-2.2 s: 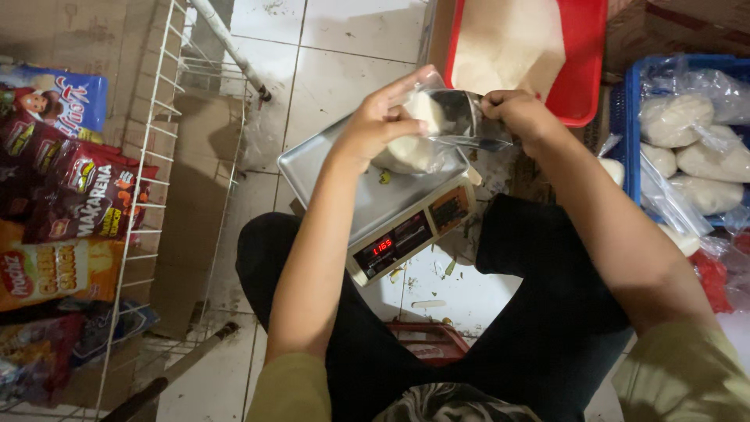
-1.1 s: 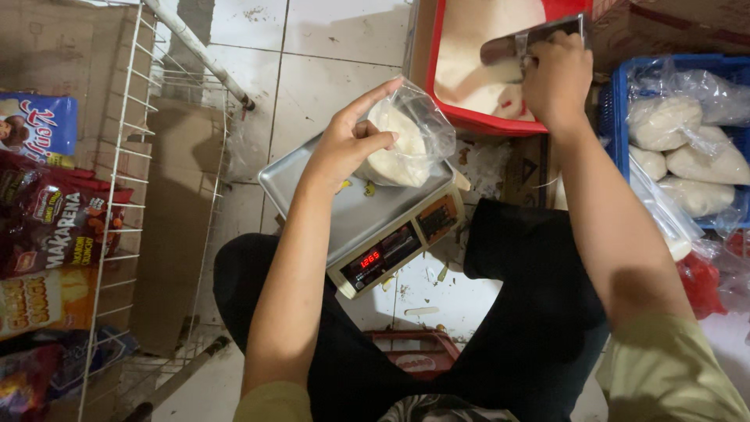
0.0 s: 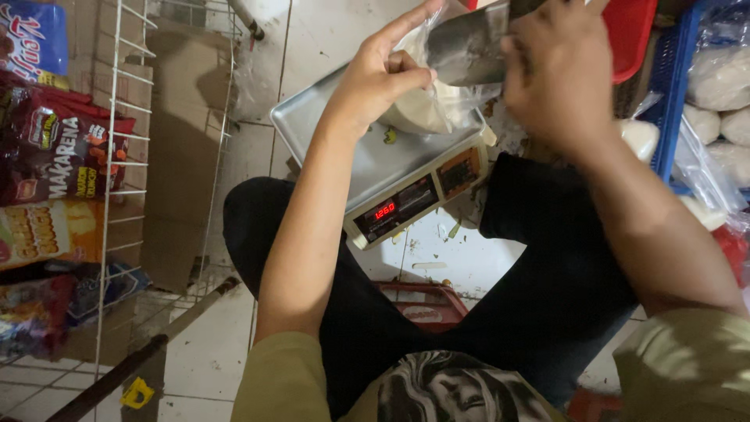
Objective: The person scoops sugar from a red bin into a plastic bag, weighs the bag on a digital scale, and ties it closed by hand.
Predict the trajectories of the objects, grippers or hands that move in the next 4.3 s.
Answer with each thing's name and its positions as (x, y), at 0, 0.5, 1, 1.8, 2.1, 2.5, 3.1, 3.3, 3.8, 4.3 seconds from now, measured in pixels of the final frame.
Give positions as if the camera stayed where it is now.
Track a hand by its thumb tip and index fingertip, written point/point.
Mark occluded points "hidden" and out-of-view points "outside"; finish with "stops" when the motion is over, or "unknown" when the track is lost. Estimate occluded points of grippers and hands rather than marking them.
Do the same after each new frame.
clear plastic bag of sugar: (428, 91) (439, 99) (442, 99) (440, 86) (433, 92) (432, 92) (445, 78) (444, 76) stops
metal scoop: (475, 47) (480, 36) (486, 59) (493, 53) (503, 42) (504, 45) (557, 25) (581, 11) outside (573, 13)
left hand: (430, 81)/(432, 6) (456, 66)/(456, 7) (462, 80)/(471, 13) (438, 82)/outside (438, 73)/outside (441, 74)/outside (418, 66)/(452, 22) (423, 53)/(442, 16) (404, 48)/outside (437, 56)/outside
right hand: (521, 51)/(519, 46) (469, 59)/(477, 56) (486, 42)/(479, 47) (527, 46)/(519, 45) (548, 29)/(556, 35) (544, 29)/(538, 32) (600, 9)/(585, 7) outside (607, 13)/(604, 5) (616, 11)/(613, 8)

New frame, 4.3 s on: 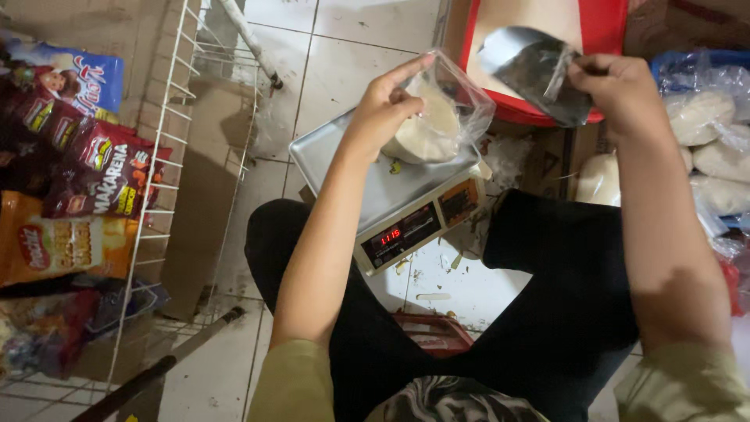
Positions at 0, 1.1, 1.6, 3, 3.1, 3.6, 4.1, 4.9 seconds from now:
clear plastic bag of sugar: (434, 120) (434, 137) (437, 134) (423, 141) (418, 140) (411, 129) (408, 127) (403, 129)
metal scoop: (537, 73) (483, 71) (488, 72) (457, 119) (456, 116) (446, 113) (449, 102) (490, 93)
left hand: (424, 107)/(430, 55) (440, 117)/(456, 82) (425, 130)/(438, 94) (432, 119)/(448, 80) (428, 119)/(445, 77) (406, 108)/(422, 63) (388, 106)/(397, 60) (400, 99)/(391, 63)
right hand: (570, 71)/(569, 68) (479, 97)/(480, 96) (473, 111)/(471, 106) (455, 103)/(450, 110) (456, 104)/(452, 110) (467, 97)/(460, 105) (479, 88)/(472, 94) (525, 78)/(529, 76)

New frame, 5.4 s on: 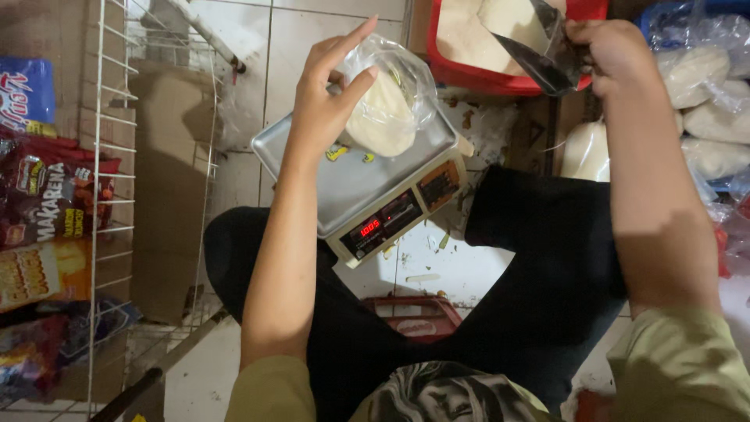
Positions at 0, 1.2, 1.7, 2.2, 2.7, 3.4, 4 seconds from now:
clear plastic bag of sugar: (384, 108) (382, 113) (377, 120) (378, 119) (370, 113) (377, 118) (381, 110)
metal scoop: (537, 41) (433, 71) (406, 95) (432, 95) (454, 69) (473, 73) (537, 51)
left hand: (373, 75)/(370, 27) (385, 70)/(363, 11) (390, 80)/(375, 30) (387, 86)/(379, 33) (380, 67)/(368, 37) (398, 92)/(381, 41) (396, 85)/(381, 35)
right hand: (570, 27)/(562, 28) (454, 71)/(460, 70) (409, 90)/(412, 86) (442, 72)/(437, 78) (483, 53)/(478, 53) (501, 54)/(499, 58) (578, 34)/(577, 27)

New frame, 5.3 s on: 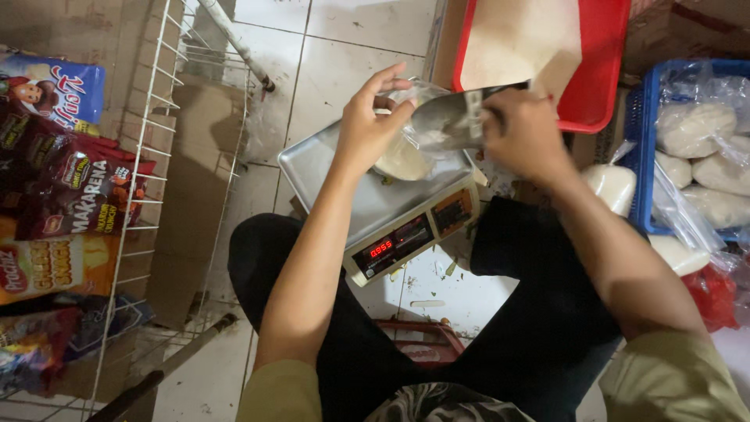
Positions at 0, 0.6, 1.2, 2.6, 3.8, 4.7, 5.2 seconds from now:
metal scoop: (459, 120) (435, 116) (481, 104) (468, 106) (460, 107) (470, 102) (519, 68)
right hand: (487, 116)/(486, 108) (449, 115)/(450, 111) (519, 96)/(519, 98) (508, 93)/(506, 88) (502, 92)/(499, 86) (512, 88)/(513, 87) (547, 60)/(547, 50)

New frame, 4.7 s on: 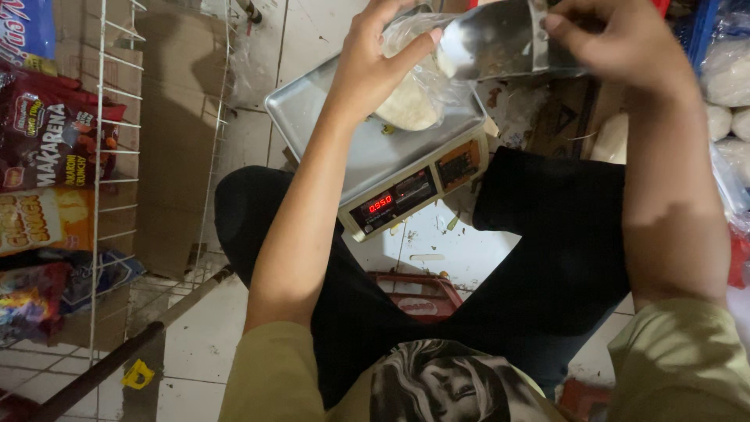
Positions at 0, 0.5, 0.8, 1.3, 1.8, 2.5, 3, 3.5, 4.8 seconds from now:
clear plastic bag of sugar: (412, 91) (423, 78) (434, 89) (423, 76) (497, 151) (720, 281) outside (729, 289) (610, 215)
metal scoop: (502, 41) (559, 7) (577, 13) stops
left hand: (436, 39)/outside (436, 39)/outside (437, 58)/(417, 21) (382, 35)/(379, 52) (493, 32)/(466, 60) outside outside outside (613, 167)/(611, 176)
right hand: (555, 26)/(555, 24) outside (499, 60)/(501, 63) (486, 61)/(484, 63) (656, 96)/(678, 90) outside outside (655, 313)/outside (735, 244)/outside

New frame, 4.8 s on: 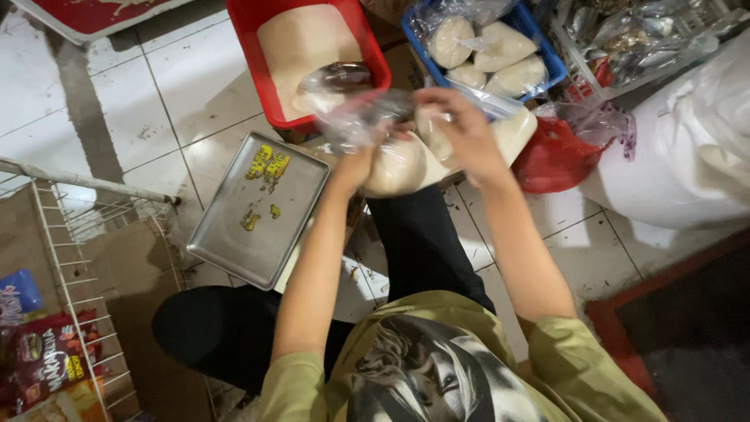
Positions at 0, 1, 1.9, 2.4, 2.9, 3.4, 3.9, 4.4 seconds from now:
clear plastic bag of sugar: (389, 158) (418, 170) (499, 196) (505, 194) (516, 190) (509, 187) (500, 188) (499, 188)
left hand: (379, 134)/(389, 137) (413, 157)/(416, 141) (514, 191)/(529, 179) (526, 189)/(537, 181) (512, 185)/(522, 174) (509, 185)/(521, 177) (497, 184)/(509, 172) (490, 186)/(502, 171)
right hand: (429, 126)/(421, 103) (436, 179)/(445, 144) (537, 204)/(567, 162) (637, 185)/(648, 165) (569, 198)/(577, 184) (598, 189)/(605, 173) (521, 185)/(542, 173) (538, 177)/(543, 154)

